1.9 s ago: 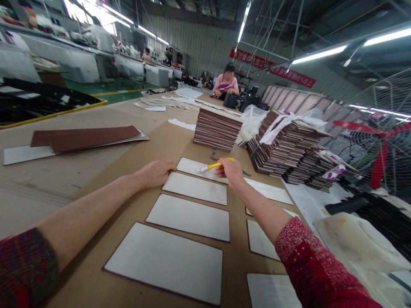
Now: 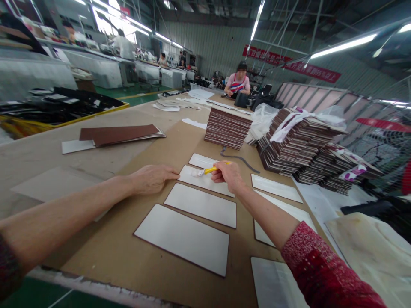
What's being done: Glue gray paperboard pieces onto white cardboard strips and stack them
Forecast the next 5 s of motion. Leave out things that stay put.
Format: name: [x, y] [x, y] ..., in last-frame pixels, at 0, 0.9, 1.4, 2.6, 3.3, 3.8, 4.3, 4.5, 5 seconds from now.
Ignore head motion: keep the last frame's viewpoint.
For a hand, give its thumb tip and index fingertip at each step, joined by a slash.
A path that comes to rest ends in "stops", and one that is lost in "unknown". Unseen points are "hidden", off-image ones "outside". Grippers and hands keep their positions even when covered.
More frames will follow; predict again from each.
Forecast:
yellow-handled glue brush: [212, 169] [251, 179] [204, 171] [249, 186] [239, 183] [208, 166] [232, 173] [243, 178] [234, 179]
right hand: [215, 165]/[214, 167] [256, 175]/[253, 175] [209, 166]/[206, 168] [253, 181]/[251, 182] [242, 178]/[240, 179] [213, 161]/[210, 164] [233, 168]/[233, 170] [244, 173]/[243, 174] [239, 174]/[237, 175]

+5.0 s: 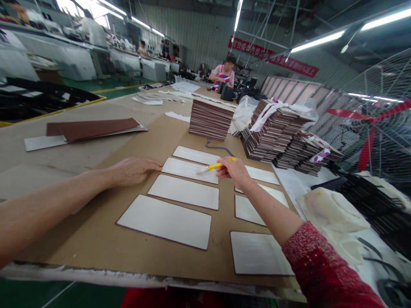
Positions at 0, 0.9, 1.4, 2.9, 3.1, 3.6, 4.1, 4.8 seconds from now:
yellow-handled glue brush: [216, 166] [187, 172] [181, 174] [185, 172] [178, 175] [188, 175] [221, 184] [205, 176]
left hand: [145, 173]/[163, 170] [153, 205]/[159, 198] [153, 206]/[158, 198] [152, 207]/[157, 199] [151, 207]/[157, 199] [151, 208]/[156, 200] [152, 208]/[157, 199] [149, 205]/[154, 196]
right hand: [220, 160]/[218, 162] [193, 165]/[189, 167] [183, 170]/[180, 171] [187, 167]/[186, 168] [182, 169]/[180, 171] [188, 170]/[187, 174] [221, 176]/[223, 180] [208, 167]/[207, 171]

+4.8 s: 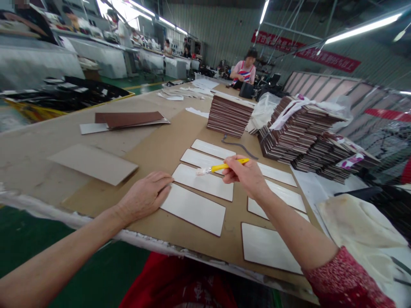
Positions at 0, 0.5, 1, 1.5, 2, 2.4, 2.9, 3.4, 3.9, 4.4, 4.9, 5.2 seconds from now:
yellow-handled glue brush: [222, 167] [198, 170] [204, 174] [235, 185] [226, 171] [212, 176] [229, 182] [246, 182] [214, 170] [245, 176] [234, 173] [222, 175]
left hand: [170, 187]/[174, 181] [170, 187]/[174, 184] [169, 187]/[173, 184] [169, 189]/[173, 184] [170, 188]/[173, 185] [169, 188]/[174, 185] [169, 189]/[174, 185] [169, 189]/[173, 185] [169, 189]/[174, 185] [169, 189]/[173, 184] [166, 185]/[172, 179] [159, 205]/[164, 199]
right hand: [225, 159]/[225, 163] [197, 165]/[196, 169] [206, 168]/[204, 172] [237, 179]/[235, 184] [228, 165]/[227, 168] [212, 171]/[211, 174] [231, 177]/[230, 179] [250, 179]/[246, 183] [214, 165]/[211, 168] [247, 171]/[244, 174] [236, 166]/[233, 168] [230, 167]/[223, 170]

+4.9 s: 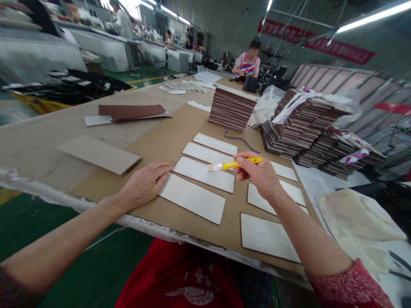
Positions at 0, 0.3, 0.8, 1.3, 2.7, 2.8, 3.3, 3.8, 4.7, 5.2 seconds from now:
yellow-handled glue brush: [234, 164] [222, 166] [193, 174] [181, 182] [197, 180] [185, 177] [177, 173] [184, 186] [199, 194] [199, 188]
left hand: [167, 175]/[173, 170] [161, 194]/[166, 189] [150, 199]/[156, 193] [150, 199]/[155, 196] [149, 200]/[154, 196] [149, 199]/[153, 197] [147, 198]/[152, 197] [146, 199]/[150, 199] stops
right hand: [236, 158]/[233, 160] [229, 157]/[223, 161] [196, 167]/[191, 172] [182, 180]/[179, 185] [198, 173]/[194, 179] [185, 173]/[182, 177] [180, 167]/[178, 172] [182, 183]/[181, 191] [199, 190]/[199, 198] [198, 184]/[197, 190]

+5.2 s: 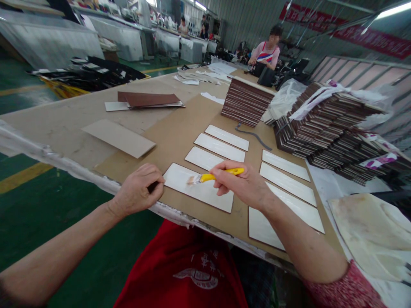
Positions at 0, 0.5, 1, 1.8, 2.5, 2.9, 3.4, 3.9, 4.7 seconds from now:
yellow-handled glue brush: [214, 176] [225, 188] [234, 192] [229, 199] [249, 195] [213, 173] [213, 168] [195, 163] [200, 173]
right hand: [214, 172]/[211, 178] [224, 185]/[225, 193] [233, 188]/[232, 195] [228, 198]/[224, 208] [250, 190]/[247, 198] [211, 166]/[209, 173] [210, 161]/[210, 171] [192, 155]/[193, 166] [196, 167]/[197, 177]

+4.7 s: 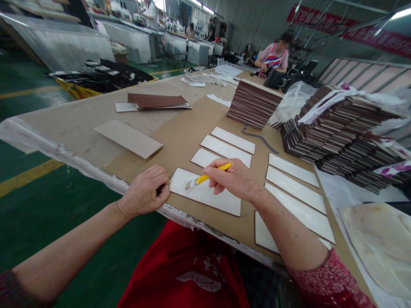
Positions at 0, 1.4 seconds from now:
yellow-handled glue brush: [207, 176] [264, 194]
right hand: [204, 170]/[204, 180] [262, 188]/[259, 196]

